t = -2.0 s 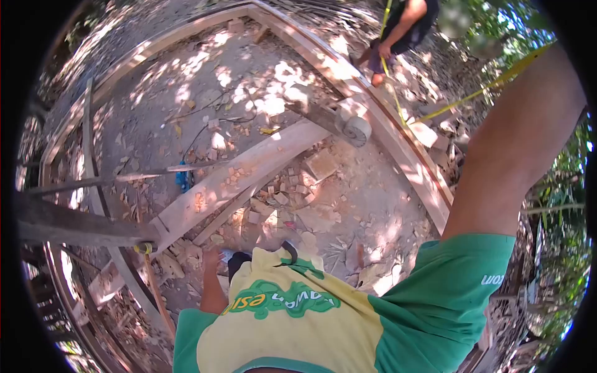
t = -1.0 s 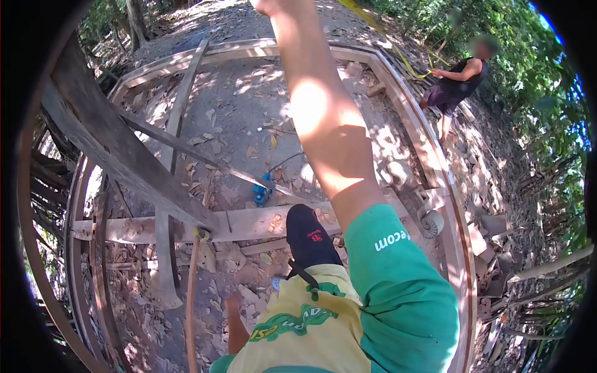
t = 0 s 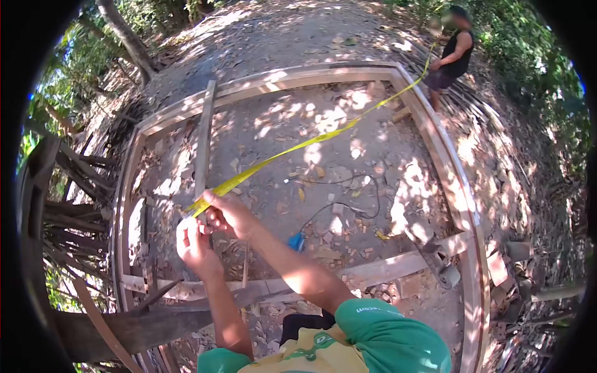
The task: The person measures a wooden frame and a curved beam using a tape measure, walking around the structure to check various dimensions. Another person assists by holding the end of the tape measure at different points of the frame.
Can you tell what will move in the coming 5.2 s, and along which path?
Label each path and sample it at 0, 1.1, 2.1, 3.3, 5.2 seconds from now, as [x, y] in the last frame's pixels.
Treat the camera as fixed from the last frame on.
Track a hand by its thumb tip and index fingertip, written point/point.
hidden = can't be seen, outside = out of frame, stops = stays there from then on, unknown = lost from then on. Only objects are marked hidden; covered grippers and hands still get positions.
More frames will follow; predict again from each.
yellow tape measure: [303, 145] [280, 130] [197, 65] [138, 74] hidden
left hand: [192, 224]/[194, 219] [153, 256]/[152, 252] unknown
right hand: [209, 191]/[207, 209] [199, 191]/[188, 192] [95, 120]/[94, 126] [64, 127]/[63, 133] unknown

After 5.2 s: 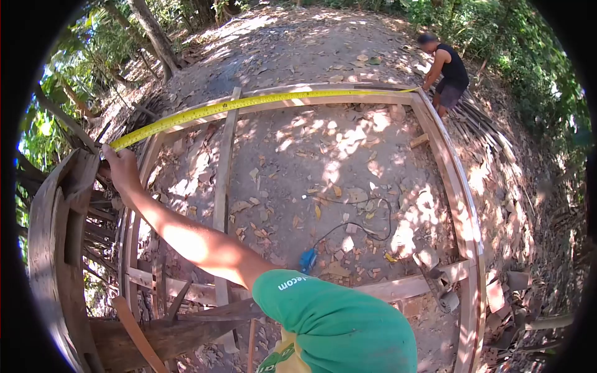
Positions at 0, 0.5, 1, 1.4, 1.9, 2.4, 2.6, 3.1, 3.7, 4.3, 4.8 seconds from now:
yellow tape measure: hidden hidden hidden [256, 97] [212, 149] [196, 181] [201, 183] [197, 180] [153, 205] [192, 177] [181, 156]

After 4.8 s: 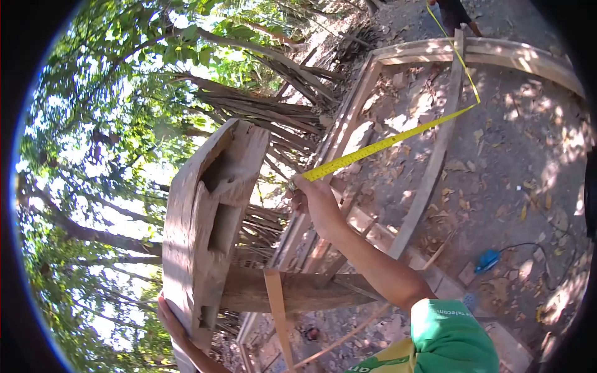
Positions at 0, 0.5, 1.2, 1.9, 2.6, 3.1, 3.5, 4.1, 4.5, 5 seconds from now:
yellow tape measure: [406, 135] [339, 121] [312, 107] [308, 98] [299, 97] stops
right hand: [298, 176]/[295, 185] [280, 132]/[274, 138] [256, 125]/[252, 130] [254, 123]/[249, 128] [255, 123]/[246, 127] stops

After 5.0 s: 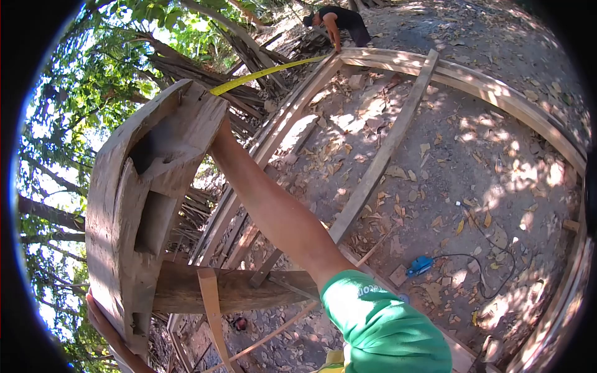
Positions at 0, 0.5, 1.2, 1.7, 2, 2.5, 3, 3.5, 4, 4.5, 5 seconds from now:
yellow tape measure: [265, 71] [265, 71] [265, 71] [266, 77] [265, 71] [276, 75] [293, 102] [335, 135] [362, 152] [373, 165] [363, 175]
left hand: [89, 301]/[92, 294] [88, 301]/[91, 293] [88, 300]/[91, 292] [88, 300]/[90, 292] [88, 300]/[91, 292] [89, 299]/[92, 292] [89, 299]/[92, 292] [94, 300]/[91, 288] [98, 310]/[90, 298] [356, 295]/[367, 292] [372, 235]/[378, 239]
right hand: [206, 92]/[191, 95] [206, 92]/[194, 94] [205, 92]/[192, 94] [206, 92]/[192, 94] [206, 91]/[194, 96] [207, 92]/[195, 98] [238, 125]/[230, 129] [328, 208]/[321, 215] [383, 246]/[377, 254] [396, 239]/[391, 247] [375, 263]/[382, 257]

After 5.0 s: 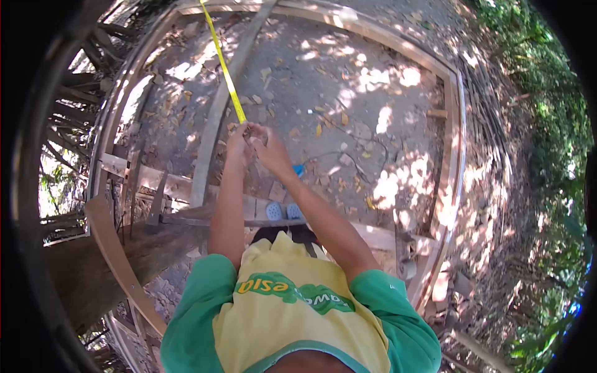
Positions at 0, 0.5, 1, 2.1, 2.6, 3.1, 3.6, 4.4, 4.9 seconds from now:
yellow tape measure: [224, 65] [226, 77] [241, 80] [308, 58] [268, 56] [262, 51] [257, 41] [245, 49] [245, 46]
left hand: [244, 124]/[252, 126] [244, 151]/[246, 153] [255, 145]/[256, 147] [309, 115]/[312, 117] [293, 132]/[294, 131] [277, 125]/[277, 124] [270, 133]/[271, 133] [267, 139]/[267, 138] [268, 140]/[269, 139]
right hand: [259, 142]/[263, 136] [361, 284]/[358, 284] [368, 276]/[365, 277] [428, 211]/[424, 212] [366, 99]/[366, 102] [342, 82]/[344, 85] [288, 70]/[291, 72] [271, 72]/[277, 72] [284, 63]/[288, 63]

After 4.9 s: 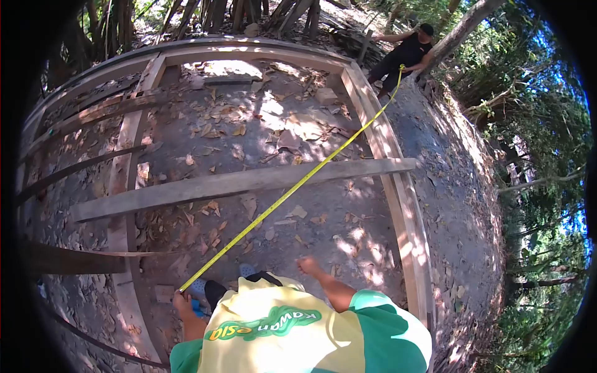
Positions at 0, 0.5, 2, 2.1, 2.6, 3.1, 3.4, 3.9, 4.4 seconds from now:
yellow tape measure: [303, 181] [296, 188] [298, 185] [298, 186] [290, 181] [282, 176] [272, 177] [263, 176] [251, 181]
left hand: [177, 289]/[180, 288] [177, 292]/[179, 291] [178, 292]/[180, 291] [178, 292]/[180, 292] [177, 293]/[179, 292] [179, 294]/[180, 293] [180, 296]/[180, 295] [179, 303]/[179, 302] [177, 306]/[177, 304]
right hand: [294, 259]/[297, 266] [277, 254]/[280, 261] [279, 253]/[283, 259] [278, 252]/[282, 258] [276, 254]/[281, 260] [279, 252]/[282, 259] [278, 251]/[282, 256] [273, 250]/[277, 255] [271, 250]/[277, 255]

